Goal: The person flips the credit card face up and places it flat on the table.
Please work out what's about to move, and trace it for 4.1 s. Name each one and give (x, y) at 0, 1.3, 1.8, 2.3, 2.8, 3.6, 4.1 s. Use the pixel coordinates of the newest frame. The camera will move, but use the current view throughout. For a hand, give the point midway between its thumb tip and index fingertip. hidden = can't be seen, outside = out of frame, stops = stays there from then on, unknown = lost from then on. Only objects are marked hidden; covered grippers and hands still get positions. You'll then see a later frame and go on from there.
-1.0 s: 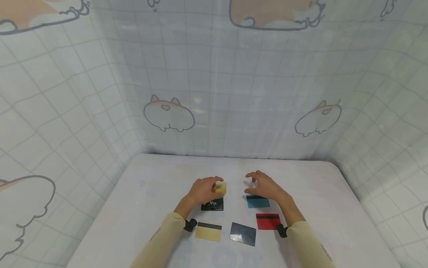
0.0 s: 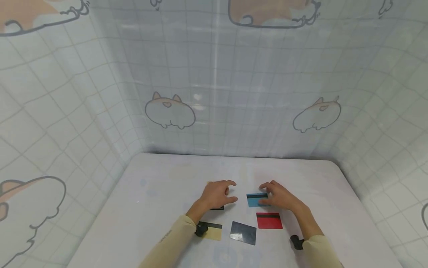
blue credit card: (258, 200) (258, 204) (259, 204) (259, 204) (260, 205) (259, 209) (258, 209)
left hand: (231, 194) (242, 206) (245, 206) stops
right hand: (255, 198) (262, 207) (263, 207) (264, 207) (264, 207) (263, 212) (262, 213)

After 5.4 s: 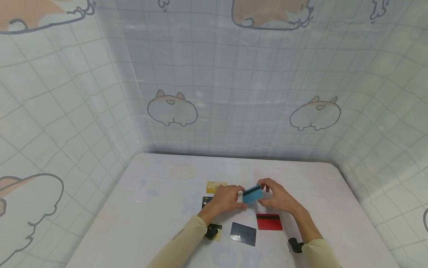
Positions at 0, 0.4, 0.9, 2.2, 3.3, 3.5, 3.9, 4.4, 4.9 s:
blue credit card: (253, 194) (252, 194) (251, 194) (258, 186) (252, 187) (252, 188) (251, 190) (247, 189) (242, 190)
left hand: (240, 201) (241, 200) (242, 201) (240, 189) (241, 190) (241, 191) (238, 193) (232, 191) (228, 192)
right hand: (253, 195) (250, 194) (248, 194) (246, 189) (242, 191) stops

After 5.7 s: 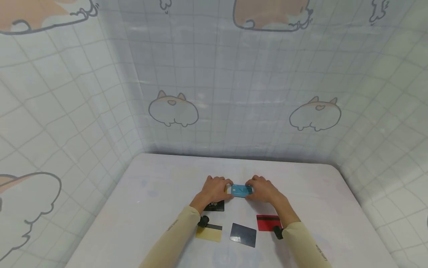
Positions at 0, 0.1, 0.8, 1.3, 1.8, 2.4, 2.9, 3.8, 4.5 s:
left hand: (227, 192) (227, 192) (228, 190) (229, 189) (229, 189) (229, 190) (231, 188) (242, 201) (255, 214)
right hand: (241, 194) (241, 194) (241, 191) (241, 190) (242, 191) (242, 192) (243, 191) (262, 204) (272, 217)

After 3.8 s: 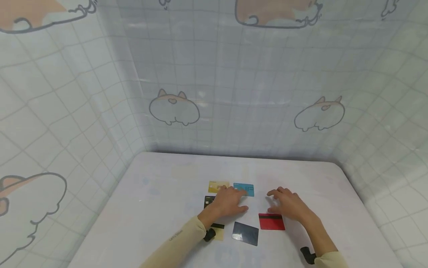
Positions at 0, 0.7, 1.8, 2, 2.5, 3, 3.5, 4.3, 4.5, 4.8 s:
red and white credit card: (272, 222) (272, 222) (271, 221) (271, 221) (271, 221) (271, 221) (270, 221) (269, 218) (267, 215) (264, 210)
left hand: (242, 203) (255, 216) (258, 223) (258, 223) (257, 223) (257, 223) (257, 222) (256, 219) (253, 217) (250, 216)
right hand: (263, 206) (273, 220) (274, 226) (274, 226) (274, 226) (274, 225) (272, 227) (268, 223) (265, 219) (262, 215)

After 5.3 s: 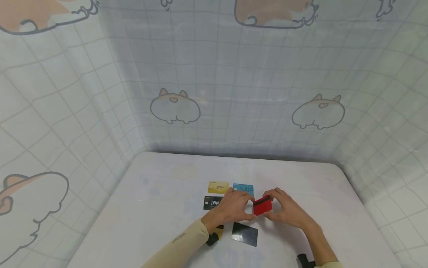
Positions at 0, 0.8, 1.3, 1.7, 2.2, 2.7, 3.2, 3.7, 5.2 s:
red and white credit card: (263, 205) (258, 205) (258, 208) (259, 207) (256, 205) (253, 196) (249, 190) (247, 191) (245, 199)
left hand: (250, 211) (253, 211) (251, 212) (247, 208) (245, 208) (242, 202) (236, 197) (234, 198) (231, 204)
right hand: (258, 208) (254, 206) (253, 208) (252, 210) (250, 209) (247, 203) (248, 199) (248, 200) (246, 207)

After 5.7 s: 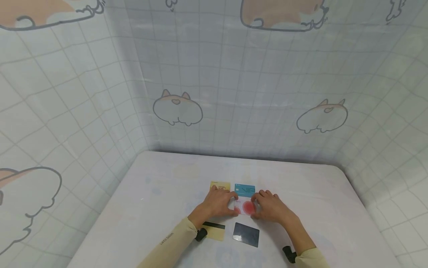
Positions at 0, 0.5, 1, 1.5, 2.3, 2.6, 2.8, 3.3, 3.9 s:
left hand: (232, 209) (233, 207) (232, 206) (231, 204) (211, 210) (205, 214) (203, 217) (202, 221) (202, 225)
right hand: (247, 213) (248, 210) (248, 210) (243, 209) (230, 217) (227, 220) (225, 224) (221, 229) (216, 233)

